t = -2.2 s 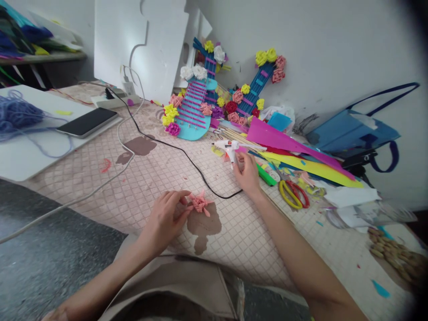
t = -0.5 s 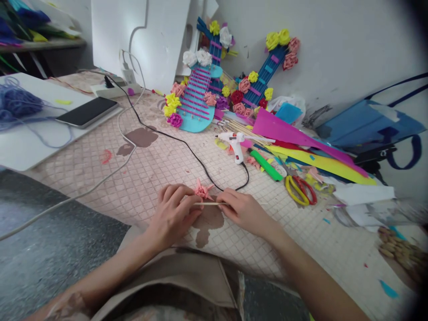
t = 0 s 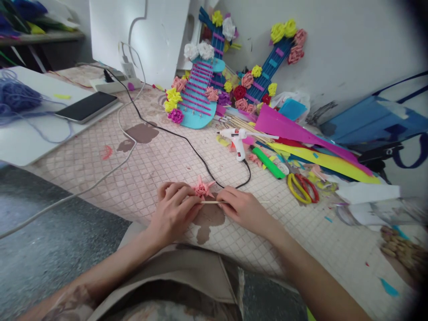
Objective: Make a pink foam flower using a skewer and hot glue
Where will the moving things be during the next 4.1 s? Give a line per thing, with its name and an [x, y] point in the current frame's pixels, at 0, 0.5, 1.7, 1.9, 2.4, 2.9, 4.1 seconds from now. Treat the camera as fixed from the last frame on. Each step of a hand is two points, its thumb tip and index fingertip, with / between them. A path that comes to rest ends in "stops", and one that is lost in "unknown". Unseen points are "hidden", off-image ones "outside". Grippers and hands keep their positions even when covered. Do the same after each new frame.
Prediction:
right hand: [221, 204]/[218, 205] [212, 206]/[209, 204] [206, 204]/[204, 206] [206, 204]/[204, 205] [206, 202]/[205, 204] [206, 204]/[204, 206] [220, 206]/[217, 202]

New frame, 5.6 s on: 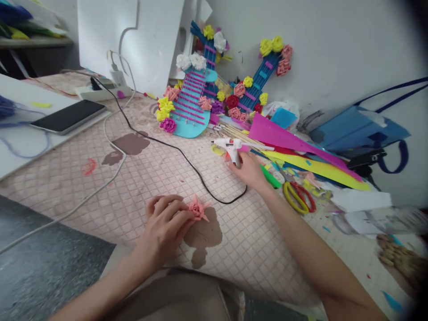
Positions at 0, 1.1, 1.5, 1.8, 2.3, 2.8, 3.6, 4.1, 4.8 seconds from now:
pink foam flower: [197, 209] [196, 209] [195, 208] [196, 208] [196, 208] [197, 208] [197, 199] [197, 193] [195, 188]
white hot glue gun: [229, 147] [229, 217] [223, 217] [222, 217] [221, 217] [227, 216] [233, 216] [236, 215] [255, 202]
left hand: [194, 216]/[197, 218] [195, 218]/[195, 219] [195, 219]/[195, 219] [196, 218]/[195, 218] [195, 218]/[195, 218] [195, 216]/[196, 216] [196, 207]/[190, 209] [196, 197]/[193, 187] [195, 193]/[195, 181]
right hand: [230, 162]/[233, 158] [242, 232]/[251, 233] [239, 232]/[251, 235] [238, 231]/[250, 234] [237, 231]/[247, 233] [240, 230]/[251, 232] [243, 231]/[253, 231] [244, 231]/[252, 230] [251, 219]/[249, 217]

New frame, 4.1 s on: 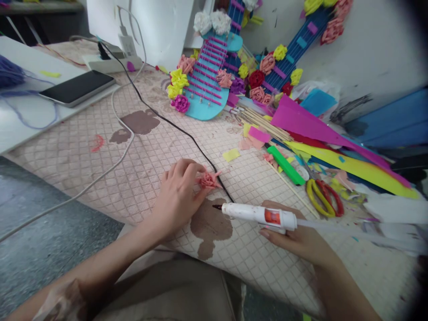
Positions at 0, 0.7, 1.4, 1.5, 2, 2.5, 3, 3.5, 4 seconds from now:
pink foam flower: [208, 181] [206, 176] [212, 154] [214, 156] [222, 186] [222, 193] [220, 192] [218, 194] [228, 199]
white hot glue gun: [261, 216] [280, 200] [296, 137] [294, 137] [270, 143] [247, 148] [288, 128] [251, 148] [255, 147]
left hand: [206, 185]/[204, 174] [205, 181]/[206, 168] [209, 157]/[216, 144] [211, 159]/[218, 145] [216, 189]/[233, 173] [216, 197]/[232, 186] [218, 197]/[230, 187] [214, 199]/[229, 188] [225, 205]/[246, 187]
right hand: [259, 229]/[268, 230] [268, 216]/[264, 214] [283, 150]/[277, 163] [278, 152]/[272, 162] [259, 156]/[254, 155] [247, 166]/[245, 159] [274, 145]/[278, 137] [249, 164]/[250, 155] [259, 162]/[252, 160]

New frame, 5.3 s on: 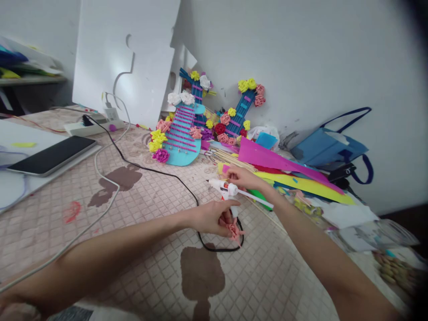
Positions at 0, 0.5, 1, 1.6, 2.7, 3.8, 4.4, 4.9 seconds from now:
pink foam flower: [235, 232] [234, 231] [234, 231] [233, 231] [203, 188] stops
white hot glue gun: [225, 189] [225, 189] [225, 189] [225, 189] [236, 187] [252, 192] [251, 196] [257, 196]
small yellow foam scrap: [225, 169] [248, 153] [324, 130] hidden hidden hidden hidden hidden
left hand: [232, 238]/[242, 207] [232, 238]/[243, 207] [232, 240]/[242, 207] [231, 239]/[243, 207] [203, 194]/[210, 181] [198, 184]/[206, 174] [231, 187]/[223, 198] [225, 186]/[216, 195]
right hand: [229, 180]/[229, 181] [256, 154]/[255, 153] [329, 117]/[317, 120] [254, 165]/[249, 166] [233, 199]/[232, 199] [245, 205]/[245, 206] [244, 210]/[242, 205] [250, 209]/[249, 206]

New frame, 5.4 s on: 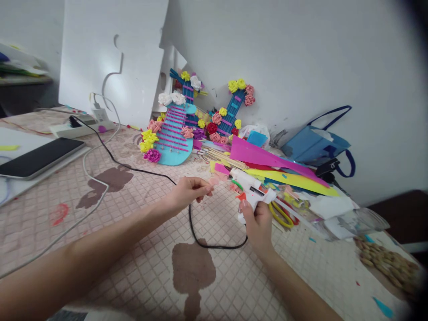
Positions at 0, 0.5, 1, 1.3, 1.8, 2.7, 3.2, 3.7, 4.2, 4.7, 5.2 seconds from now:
white hot glue gun: [253, 189] [242, 194] [254, 188] [252, 188] [246, 187] [244, 187] [245, 186] [238, 189] [231, 185] [245, 174] [233, 177]
left hand: [215, 188]/[210, 193] [215, 184]/[209, 192] [195, 171]/[190, 184] [202, 175]/[201, 181] [179, 164]/[179, 164] [186, 168]/[189, 164] [188, 162]/[187, 163] [195, 185]/[192, 173] [199, 191]/[195, 174] [205, 185]/[211, 186] [199, 177]/[200, 175]
right hand: [243, 201]/[242, 205] [233, 207]/[231, 205] [244, 201]/[243, 206] [243, 201]/[242, 207] [239, 199]/[241, 204] [239, 198]/[239, 200] [239, 197]/[239, 201] [234, 200]/[234, 198] [229, 196]/[229, 191] [242, 184]/[242, 187] [230, 188]/[231, 183]

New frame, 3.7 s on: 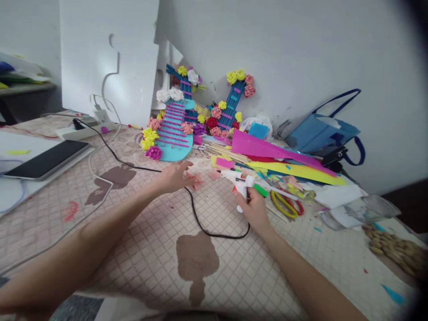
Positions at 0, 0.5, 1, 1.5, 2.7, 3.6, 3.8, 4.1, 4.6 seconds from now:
pink foam flower: [196, 180] [195, 181] [196, 182] [196, 183] [196, 183] [197, 184] [197, 183] [195, 180] [221, 234]
white hot glue gun: [239, 181] [232, 178] [246, 166] [234, 170] [218, 165] [219, 163] [218, 162] [215, 162] [214, 163]
left hand: [197, 179]/[193, 167] [201, 185]/[197, 168] [207, 179]/[212, 180] [200, 172]/[201, 169] [198, 179]/[192, 168] [204, 186]/[196, 171] [201, 186]/[197, 172] [198, 182]/[196, 167] [221, 241]/[235, 219]
right hand: [235, 192]/[236, 190] [231, 188]/[231, 183] [243, 176]/[244, 179] [232, 180]/[232, 176] [221, 177]/[220, 173] [223, 176]/[222, 170] [222, 174]/[220, 168] [220, 173]/[219, 167] [218, 176]/[216, 169]

